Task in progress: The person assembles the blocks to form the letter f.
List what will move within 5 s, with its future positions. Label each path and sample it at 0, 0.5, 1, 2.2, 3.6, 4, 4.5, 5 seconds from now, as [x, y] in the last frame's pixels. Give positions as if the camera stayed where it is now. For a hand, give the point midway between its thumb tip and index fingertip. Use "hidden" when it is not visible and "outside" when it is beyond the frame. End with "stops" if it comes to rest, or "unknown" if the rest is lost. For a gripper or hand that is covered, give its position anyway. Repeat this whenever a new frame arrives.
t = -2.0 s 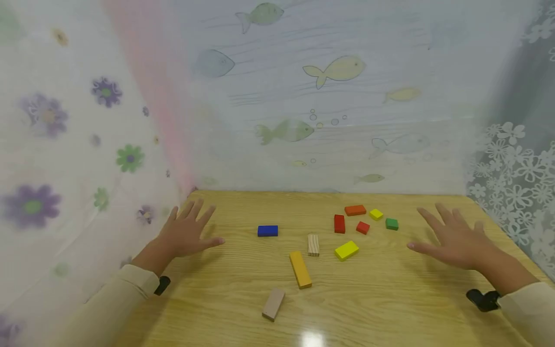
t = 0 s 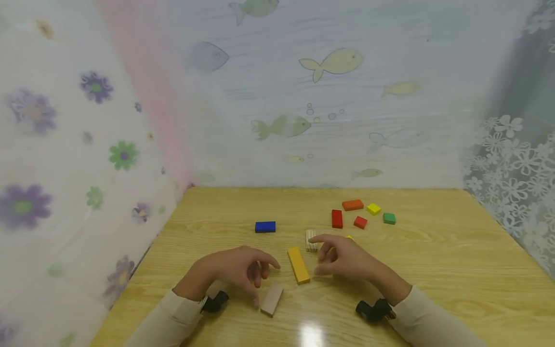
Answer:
plain tan wooden block: [272, 299] [272, 299] [272, 299] [279, 299] [296, 297] stops
left hand: [268, 285] [267, 296] [265, 298] [270, 299] [286, 302] [287, 302] [284, 305] [284, 307]
right hand: [308, 256] [305, 260] [298, 263] stops

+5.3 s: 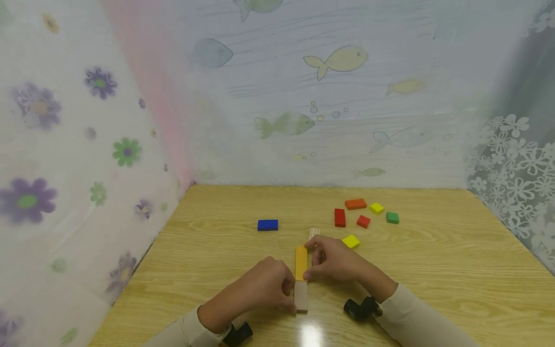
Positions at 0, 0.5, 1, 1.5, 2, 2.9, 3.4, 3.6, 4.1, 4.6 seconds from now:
left hand: [287, 306] [288, 306] [289, 305] [300, 295] stops
right hand: [302, 261] [302, 262] [302, 261] [302, 261] [309, 238] [312, 236] [312, 239] [313, 239] [313, 239] [310, 232]

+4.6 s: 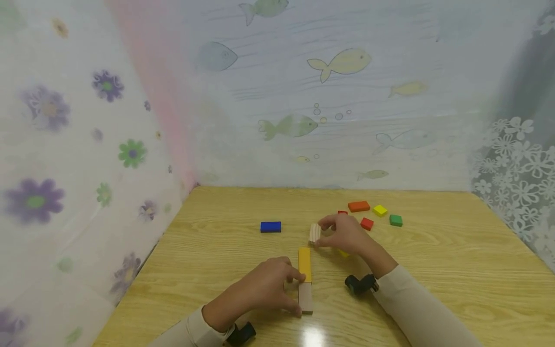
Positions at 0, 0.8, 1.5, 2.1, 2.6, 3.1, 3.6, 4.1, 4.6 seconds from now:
striped wood-grain block: [315, 233] [306, 235] [305, 235] stops
right hand: [313, 234] [305, 235] stops

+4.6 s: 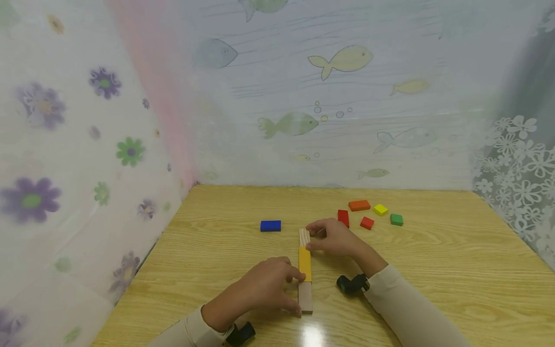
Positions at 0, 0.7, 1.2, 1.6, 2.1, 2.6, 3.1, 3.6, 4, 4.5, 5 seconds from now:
left hand: [302, 298] [302, 298] [302, 296] [302, 295] [300, 284] [281, 250] [270, 230] stops

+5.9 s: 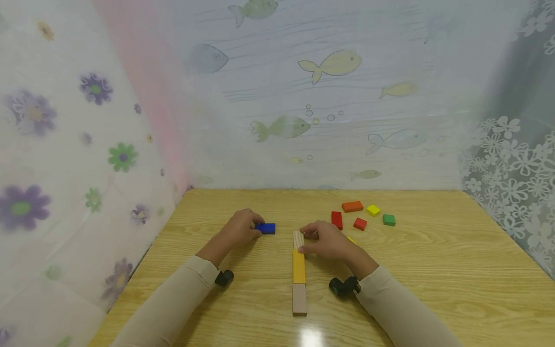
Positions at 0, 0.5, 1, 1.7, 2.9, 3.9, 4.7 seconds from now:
blue block: [265, 228] [265, 228] [265, 227] [265, 225] [272, 234] [276, 235] [279, 237]
left hand: [261, 229] [261, 228] [261, 228] [260, 227] [267, 235] [271, 236] [275, 238]

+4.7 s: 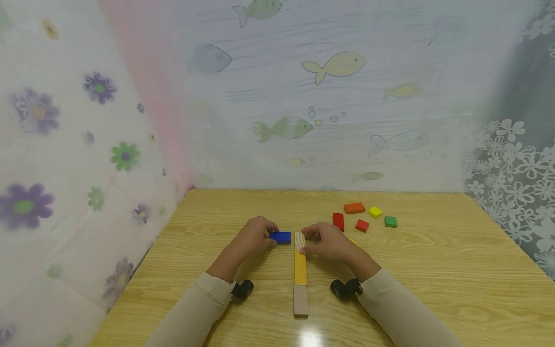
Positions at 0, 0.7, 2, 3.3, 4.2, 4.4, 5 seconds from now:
striped wood-grain block: [300, 241] [301, 246] [302, 246] [306, 255] stops
blue block: [281, 237] [283, 243] [285, 243] [290, 252] stops
left hand: [276, 238] [278, 244] [281, 244] [285, 251] stops
right hand: [296, 241] [298, 246] [298, 246] [303, 255] [303, 255] [303, 254] [312, 248]

